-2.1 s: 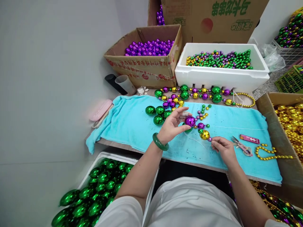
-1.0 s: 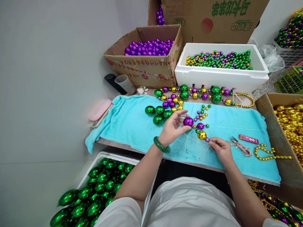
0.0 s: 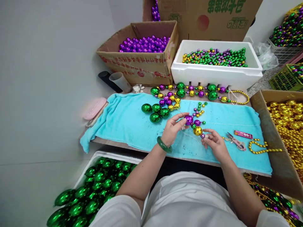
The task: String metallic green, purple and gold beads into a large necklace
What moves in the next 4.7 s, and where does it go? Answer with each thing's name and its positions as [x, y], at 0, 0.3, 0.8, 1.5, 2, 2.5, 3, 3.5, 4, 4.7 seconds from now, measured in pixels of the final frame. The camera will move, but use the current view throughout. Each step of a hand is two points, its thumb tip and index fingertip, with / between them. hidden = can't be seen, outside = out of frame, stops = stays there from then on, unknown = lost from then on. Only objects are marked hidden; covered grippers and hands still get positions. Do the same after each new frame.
beaded necklace strand: [193, 124] [189, 129] [187, 129] [190, 127] [189, 131] [192, 130] [193, 129] [209, 118] [211, 118] [209, 120]
long beading needle: [194, 125] [185, 119] [186, 116] [232, 99] [163, 93] [141, 93] [101, 81] [122, 69] [201, 122] [222, 113]
medium purple bead: [189, 120] [189, 128] [190, 129] [188, 131] [181, 126] [175, 121] [170, 128] [190, 119] [190, 120] [191, 121]
left hand: [187, 120]/[189, 114] [187, 117]/[190, 116] [180, 106]/[184, 102] [195, 133]/[196, 135] [190, 123]/[192, 117] [163, 104]/[163, 108] [116, 90]/[117, 90] [146, 97]/[145, 97] [199, 123]/[201, 126] [197, 110]/[199, 112]
right hand: [204, 138]/[203, 131] [202, 134]/[201, 130] [191, 127]/[190, 127] [244, 102]/[244, 101] [188, 126]/[188, 127] [217, 117]/[216, 115] [227, 119]/[226, 119] [253, 116]/[252, 116] [206, 123]/[204, 119] [210, 128]/[208, 127]

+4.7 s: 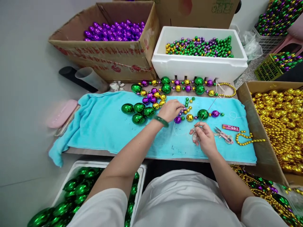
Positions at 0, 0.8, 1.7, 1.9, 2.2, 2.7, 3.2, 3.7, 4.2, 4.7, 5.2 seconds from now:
long beading needle: [208, 110] [188, 117] [182, 119] [183, 119] [183, 119] [189, 121] [183, 124] [177, 126] [179, 127] stops
small gold bead: hidden [180, 99] [173, 101] [173, 101] [173, 102] [193, 129] [188, 132] [185, 134] [188, 134] stops
large green bead: [149, 112] [149, 112] [149, 112] [149, 112] [149, 112] [153, 111] [158, 108] [158, 109] [159, 110] [170, 117] [171, 117]
left hand: [184, 109]/[185, 110] [179, 97]/[182, 97] [170, 100]/[173, 101] [171, 101]/[174, 101] [171, 101]/[173, 101] [163, 114]/[159, 108] [156, 109]/[156, 102] [150, 105]/[159, 107] [156, 108]/[158, 106] [169, 119]/[168, 110] [174, 123]/[171, 111]
right hand: [196, 127]/[196, 126] [196, 134]/[193, 133] [190, 136]/[188, 136] [190, 136]/[188, 135] [190, 136]/[188, 135] [193, 134]/[193, 134] [189, 137]/[187, 138] [188, 139]/[186, 140] [191, 138]/[189, 139] [191, 136]/[188, 137] [188, 136]/[187, 137]

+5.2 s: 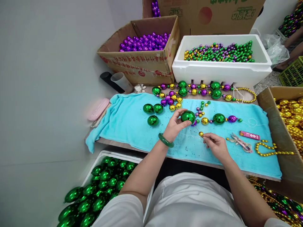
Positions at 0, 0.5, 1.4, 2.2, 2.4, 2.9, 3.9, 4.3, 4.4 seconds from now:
long beading needle: [196, 128] [198, 129] [196, 123] [209, 117] [208, 126] [207, 125] [203, 119] [202, 124] [201, 124]
large green bead: [188, 117] [194, 122] [200, 135] [208, 143] stops
small purple bead: hidden hidden hidden hidden [189, 106] [186, 105] [211, 129] [211, 132] [211, 132]
left hand: [192, 123]/[189, 112] [192, 115]/[192, 115] [189, 109]/[190, 111] [194, 111]/[195, 110] [188, 107]/[190, 104] [184, 105]/[188, 104] [187, 112]/[188, 111] [176, 112]/[174, 105] [177, 111]/[175, 105]
right hand: [204, 138]/[201, 138] [200, 137]/[200, 137] [205, 132]/[204, 132] [219, 133]/[218, 133] [218, 136]/[217, 137] [218, 136]/[216, 137] [215, 134]/[213, 135] stops

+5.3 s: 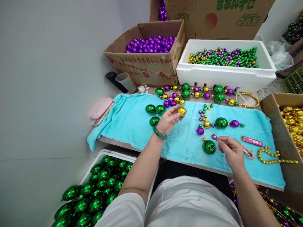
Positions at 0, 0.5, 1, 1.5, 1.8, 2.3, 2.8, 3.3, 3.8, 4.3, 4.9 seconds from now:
long beading needle: [203, 127] [203, 129] [205, 128] [205, 129] [206, 128] [206, 122] [208, 120] [199, 123] [197, 125] [200, 120] [195, 121]
small purple bead: [214, 137] [213, 137] [214, 136] [214, 136] [215, 136] [217, 134] [219, 133] [212, 136] [210, 137] [212, 134] [210, 134]
medium gold bead: [182, 112] [188, 116] [189, 115] [191, 115] [192, 117] [212, 128] [215, 126] [206, 129] [203, 130] [206, 127] [202, 128]
small green bead: hidden hidden hidden hidden hidden hidden hidden [184, 110] [183, 113] [202, 122] [197, 123]
left hand: [181, 114]/[182, 106] [188, 121]/[188, 111] [189, 119]/[188, 112] [190, 119]/[190, 111] [193, 123]/[191, 112] [199, 110]/[202, 107] [205, 103]/[206, 102] [182, 110]/[186, 108] [185, 116]/[183, 107] [174, 107]/[176, 102] [175, 108]/[177, 106]

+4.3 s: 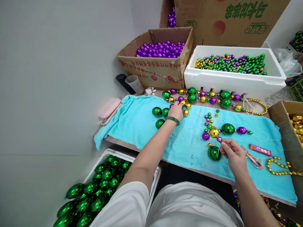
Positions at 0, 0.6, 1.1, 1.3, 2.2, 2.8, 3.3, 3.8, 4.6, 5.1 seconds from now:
long beading needle: [207, 125] [203, 125] [203, 126] [203, 127] [205, 135] [199, 139] [202, 141] [198, 140] [193, 134] [185, 124]
large green bead: [214, 153] [214, 153] [214, 153] [214, 153] [214, 153] [214, 153] [214, 153] [214, 153] [214, 153] [202, 145]
small purple bead: [219, 139] [217, 140] [218, 142] [217, 141] [221, 149] [216, 154] [213, 152] [210, 149] [204, 144] [196, 148]
medium gold bead: [214, 132] [210, 133] [211, 135] [210, 135] [213, 142] [209, 148] [208, 147] [205, 149] [197, 139] [186, 145]
small green bead: [209, 127] [204, 127] [204, 128] [204, 129] [206, 136] [203, 143] [204, 142] [201, 143] [192, 133] hidden
medium purple bead: hidden [186, 112] [186, 114] [190, 118] [196, 129] [191, 140] [191, 150] [186, 150] [184, 130] [185, 140]
left hand: [181, 110]/[183, 105] [183, 112]/[185, 109] [183, 113]/[185, 110] [189, 119]/[189, 112] [194, 130]/[194, 121] [191, 143]/[190, 129] [193, 156]/[192, 138] [189, 155]/[188, 137] [181, 123]/[183, 121] [179, 111]/[181, 112]
right hand: [222, 143]/[221, 144] [221, 144]/[220, 145] [222, 145]/[221, 146] [221, 145]/[220, 146] [224, 153]/[223, 153] [218, 157]/[218, 157] [214, 155]/[214, 154] [209, 155]/[209, 154] [204, 146]/[204, 142] [192, 131]/[190, 126]

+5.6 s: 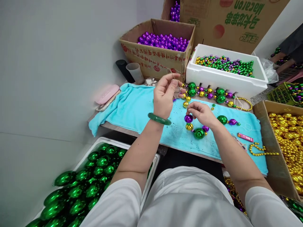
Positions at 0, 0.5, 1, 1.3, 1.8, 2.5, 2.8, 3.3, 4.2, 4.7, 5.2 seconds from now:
beaded necklace strand: [205, 129] [203, 128] [208, 127] [209, 126] [208, 124] stops
long beading needle: [182, 96] [214, 55] [230, 83] [237, 94] [245, 108] [215, 120] [215, 119] [215, 122] [216, 125] [227, 122] [223, 118]
medium purple bead: [205, 129] [203, 128] [203, 128] [204, 126] [202, 123] stops
large green bead: [199, 133] [193, 126] [193, 123] [195, 117] [197, 113] stops
small purple bead: [193, 131] [189, 120] hidden hidden hidden hidden hidden hidden hidden hidden hidden
medium purple bead: [188, 118] [187, 109] [188, 128] [189, 123] [191, 116] stops
left hand: [179, 82]/[180, 78] [190, 115]/[192, 106] [192, 130]/[192, 120] [192, 120]/[197, 116] [199, 111]/[203, 108] [207, 101]/[210, 96] [204, 96]/[209, 96] [201, 95]/[207, 96] [208, 106]/[207, 94] [216, 108]/[215, 110] [215, 105]/[217, 105]
right hand: [188, 110]/[188, 111] [206, 83]/[204, 89] unknown

